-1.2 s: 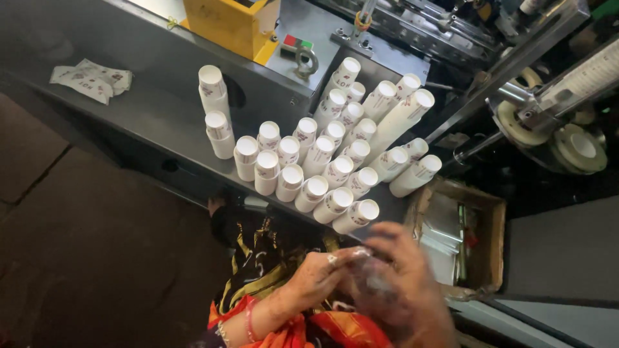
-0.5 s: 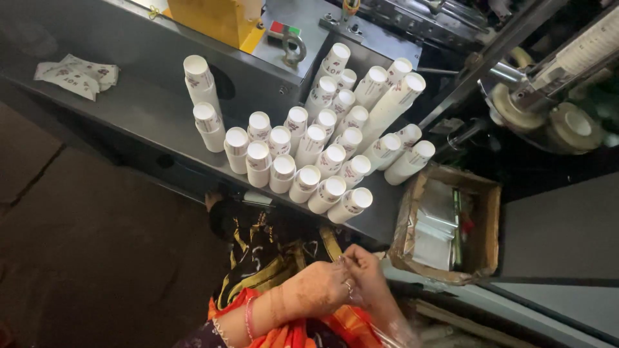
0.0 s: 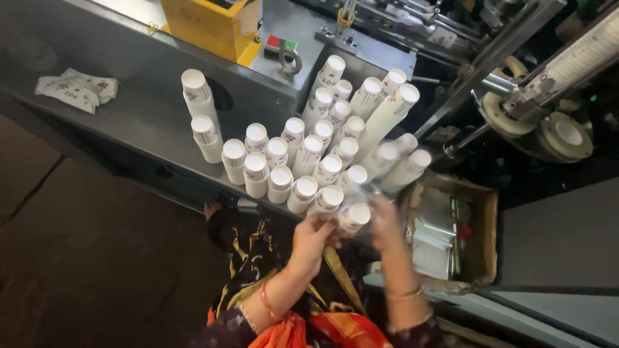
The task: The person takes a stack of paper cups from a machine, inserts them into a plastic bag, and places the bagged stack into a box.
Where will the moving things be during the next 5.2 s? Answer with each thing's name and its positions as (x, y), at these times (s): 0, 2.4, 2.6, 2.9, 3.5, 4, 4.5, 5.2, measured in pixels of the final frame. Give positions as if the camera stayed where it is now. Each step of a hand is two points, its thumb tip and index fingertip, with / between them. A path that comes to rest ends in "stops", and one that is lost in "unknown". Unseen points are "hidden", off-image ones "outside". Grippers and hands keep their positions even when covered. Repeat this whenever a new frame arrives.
clear plastic bag: hidden (362, 209) (358, 228) (349, 275) (364, 294) (347, 281) (352, 269) (351, 272)
short stack of paper cups: (407, 170) (407, 170) (407, 170) (407, 170) (337, 205) (332, 211) (332, 217) (343, 196)
left hand: (334, 222)/(337, 220) (360, 222)/(362, 219) (347, 215)/(352, 215) (340, 237)/(334, 241) (341, 276)/(341, 272) (321, 249)/(332, 235) (325, 242)/(340, 227) (324, 249)/(335, 232)

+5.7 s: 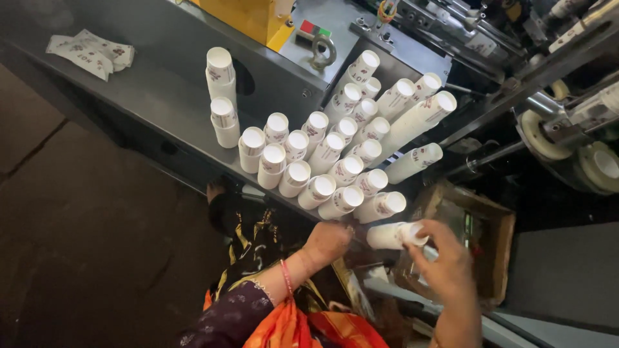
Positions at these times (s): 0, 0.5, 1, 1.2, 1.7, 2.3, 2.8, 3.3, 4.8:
clear plastic bag: (364, 266) (352, 273) (354, 271) (358, 270) (371, 295) (369, 300) (386, 251) (432, 253) outside
short stack of paper cups: (397, 235) (359, 223) (357, 226) (358, 226) (361, 216) (361, 216) (361, 216) (368, 223) outside
left hand: (344, 236)/(345, 235) (325, 244)/(340, 228) (339, 246)/(355, 231) (340, 245)/(354, 234) (342, 277)/(355, 264) (353, 276)/(356, 272) (363, 254)/(366, 250) (347, 215)/(349, 215) (360, 259)/(363, 256)
right hand: (408, 245)/(418, 226) (370, 230)/(381, 213) (369, 234)/(380, 219) (388, 230)/(400, 215) (434, 175)/(447, 162) (384, 267)/(374, 281) (386, 239)/(386, 238) (386, 217)/(385, 211) (443, 323)/(445, 315)

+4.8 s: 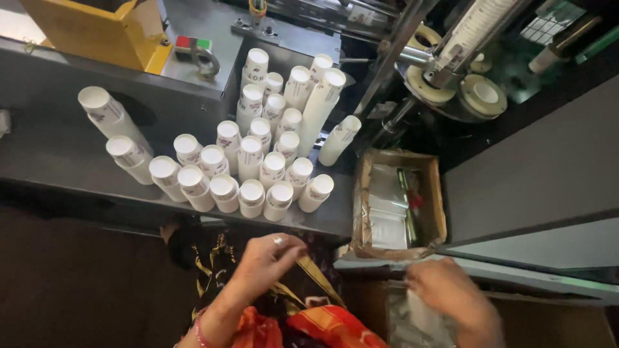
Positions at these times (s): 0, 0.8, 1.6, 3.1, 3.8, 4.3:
short stack of paper cups: (316, 192) (316, 192) (300, 209) (306, 210) (321, 304) (356, 276)
clear plastic bag: hidden (385, 191) (278, 306) (323, 221) (316, 292) (354, 271)
left hand: (305, 254)/(308, 250) (309, 235)/(313, 230) (301, 270)/(300, 266) (295, 219)/(302, 219) (301, 238)/(304, 231) (335, 277)/(336, 261)
right hand: (402, 285)/(403, 277) (393, 203)/(390, 196) (310, 208)/(315, 198) (323, 200)/(324, 200) (311, 267)/(303, 260) (359, 294)/(370, 286)

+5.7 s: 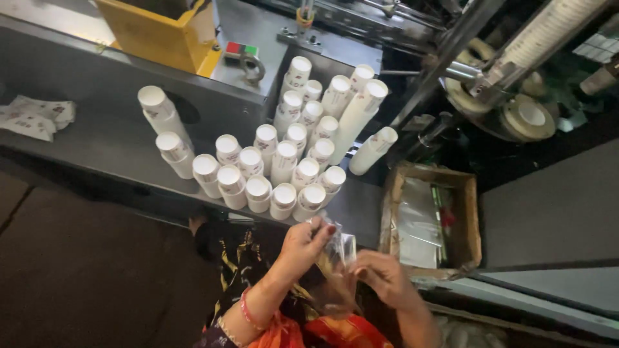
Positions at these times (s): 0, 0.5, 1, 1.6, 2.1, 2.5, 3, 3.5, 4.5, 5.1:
short stack of paper cups: (331, 182) (330, 204) (325, 217) (325, 217) (328, 228) (333, 292) (339, 280) hidden hidden hidden
clear plastic bag: (337, 261) (325, 285) (331, 293) (338, 295) (343, 243) (331, 278) (339, 276) hidden hidden hidden
long stack of paper cups: hidden hidden hidden hidden hidden hidden hidden hidden outside (328, 222)
left hand: (334, 232)/(333, 235) (318, 266)/(318, 264) (331, 267)/(338, 253) (338, 295)/(334, 287) (306, 229)/(306, 226) (318, 231)/(320, 223) (349, 282)/(340, 271) (316, 225)/(316, 222) (308, 227)/(312, 224) (248, 203)/(279, 184)
right hand: (358, 263)/(353, 265) (330, 204)/(334, 191) (332, 281)/(333, 257) (334, 245)/(337, 248) (341, 217)/(339, 211) (342, 243)/(337, 242) (352, 305)/(354, 295) (548, 215)/(531, 209) outside (379, 246)/(383, 219)

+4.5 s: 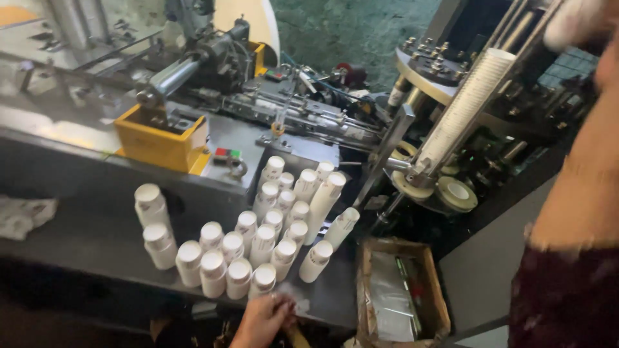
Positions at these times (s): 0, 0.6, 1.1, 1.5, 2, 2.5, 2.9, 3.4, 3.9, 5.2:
long stack of paper cups: (571, 24) (307, 293) (323, 285) (319, 269) (321, 263) (358, 258) (353, 259) (346, 260) (332, 249) (262, 108)
few nested paper cups: hidden hidden hidden hidden hidden hidden hidden hidden (264, 296) (237, 295)
left hand: (287, 306)/(291, 302) (239, 271)/(264, 256) (297, 318)/(286, 298) (278, 315)/(270, 306) (266, 312)/(270, 310) (276, 312)/(280, 315) (275, 316)/(280, 315) (269, 317)/(272, 313) (255, 310)/(257, 304) (227, 316)/(232, 309)
right hand: (551, 85)/(584, 55) (357, 318)/(357, 291) (333, 302)/(325, 269) (296, 294)/(293, 265) (287, 299)/(286, 279) (290, 315)/(288, 289) (300, 308)/(304, 271) (296, 307)/(294, 274) (278, 295)/(292, 257) (213, 148)/(214, 141)

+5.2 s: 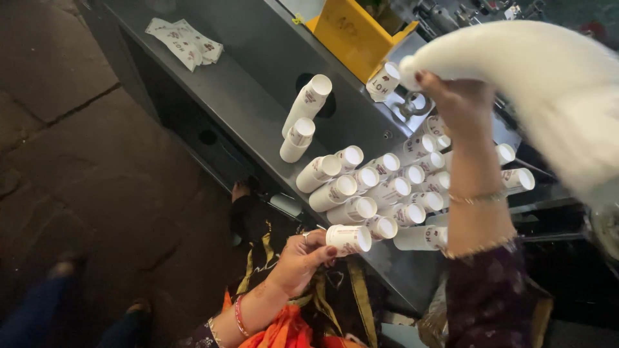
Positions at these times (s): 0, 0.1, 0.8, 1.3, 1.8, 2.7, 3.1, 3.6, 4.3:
long stack of paper cups: (532, 63) (528, 86) (411, 296) (428, 302) (426, 258) (496, 282) (387, 261) (388, 247) (422, 259)
left hand: (332, 251)/(337, 247) (335, 251)/(340, 249) (384, 274)/(384, 267) (383, 294)/(384, 279) (365, 256)/(357, 258) (398, 254)/(388, 273) (347, 261)/(344, 261) (364, 254)/(353, 259) (373, 264)/(364, 276)
right hand: (420, 81)/(430, 72) (439, 116)/(452, 100) (388, 297)/(395, 281) (402, 301)/(422, 268) (396, 267)/(411, 247) (433, 269)/(452, 256) (360, 268)/(372, 260) (382, 264)/(397, 251) (414, 272)/(434, 248)

